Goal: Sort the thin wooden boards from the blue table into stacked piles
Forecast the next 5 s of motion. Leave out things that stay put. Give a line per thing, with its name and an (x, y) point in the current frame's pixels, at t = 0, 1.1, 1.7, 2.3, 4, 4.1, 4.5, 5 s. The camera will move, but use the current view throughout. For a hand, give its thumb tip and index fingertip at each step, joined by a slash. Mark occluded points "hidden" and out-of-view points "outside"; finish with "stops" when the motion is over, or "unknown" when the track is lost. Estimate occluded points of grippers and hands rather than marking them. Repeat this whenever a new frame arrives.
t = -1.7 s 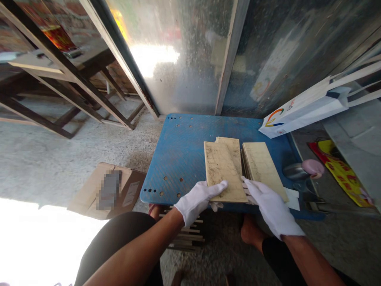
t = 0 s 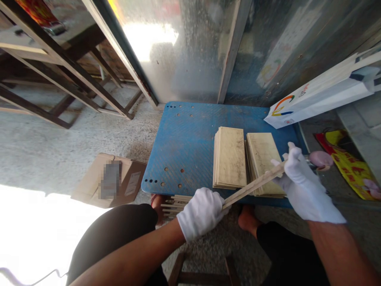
thin wooden board: (253, 187) (236, 221) hidden hidden (230, 207) stops
left hand: (231, 206)/(218, 210) (211, 218)/(206, 206) (206, 218)/(201, 209) (207, 220)/(201, 211) (224, 187)/(222, 170) (222, 186)/(223, 169) (222, 186)/(224, 167) (232, 185)/(234, 169)
right hand: (286, 154)/(289, 144) (243, 201)/(272, 194) (220, 196)/(247, 193) (220, 195)/(247, 194) unknown

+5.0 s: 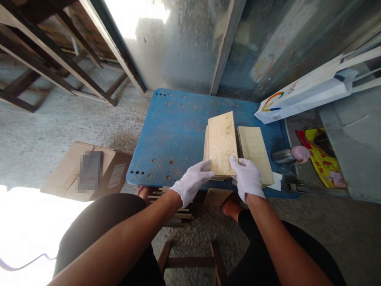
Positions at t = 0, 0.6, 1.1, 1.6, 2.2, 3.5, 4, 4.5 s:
thin wooden board: (223, 144) (223, 142) (232, 136) (220, 167) (209, 197) (215, 201) stops
thin wooden board: hidden hidden (211, 154) (211, 154) (211, 154) (211, 154) (216, 150) (218, 149)
left hand: (220, 176)/(224, 161) (218, 173)/(217, 155) (210, 168)/(208, 154) (196, 162)/(195, 150) (201, 169)/(202, 157) (210, 186)/(213, 172) (215, 185)/(216, 173) (216, 186)/(217, 175)
right hand: (230, 156)/(232, 160) (227, 160)/(228, 157) (258, 154)/(256, 151) unknown

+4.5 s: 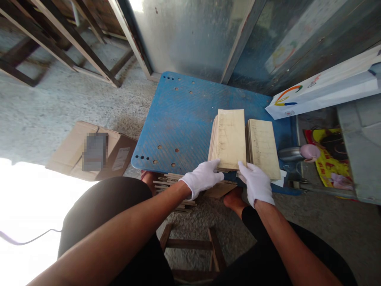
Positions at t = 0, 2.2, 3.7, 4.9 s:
thin wooden board: (232, 139) hidden (219, 189) (219, 189)
left hand: (223, 176)/(223, 166) (198, 202)/(200, 195) (225, 179)/(221, 160) (218, 161)/(216, 150)

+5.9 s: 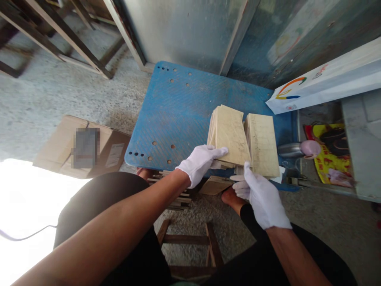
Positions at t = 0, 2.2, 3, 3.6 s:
thin wooden board: (232, 137) (212, 191) (215, 189) (215, 189)
thin wooden board: hidden (218, 139) (223, 137) (227, 135)
left hand: (231, 150)/(228, 155) (197, 192)/(195, 186) (215, 163)/(212, 160) (220, 156)/(215, 160)
right hand: (244, 164)/(233, 175) (211, 189)/(215, 192) (230, 167)/(228, 166) (229, 165)/(228, 165)

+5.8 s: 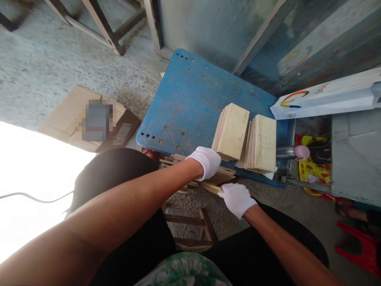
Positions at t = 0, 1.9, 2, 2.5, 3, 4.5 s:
thin wooden board: (213, 188) (222, 176) stops
thin wooden board: (233, 131) (233, 131) (234, 131) (235, 131) (233, 132) (247, 137)
left hand: (214, 171)/(211, 167) (226, 159)/(225, 148) (226, 158)/(224, 147) (226, 153)/(223, 148) (223, 153)/(224, 148) (238, 158)/(230, 162)
right hand: (221, 192)/(226, 193) (236, 156)/(235, 155) (236, 156)/(234, 155) (236, 156)/(233, 155) (234, 159)/(231, 156) (253, 149)/(251, 145)

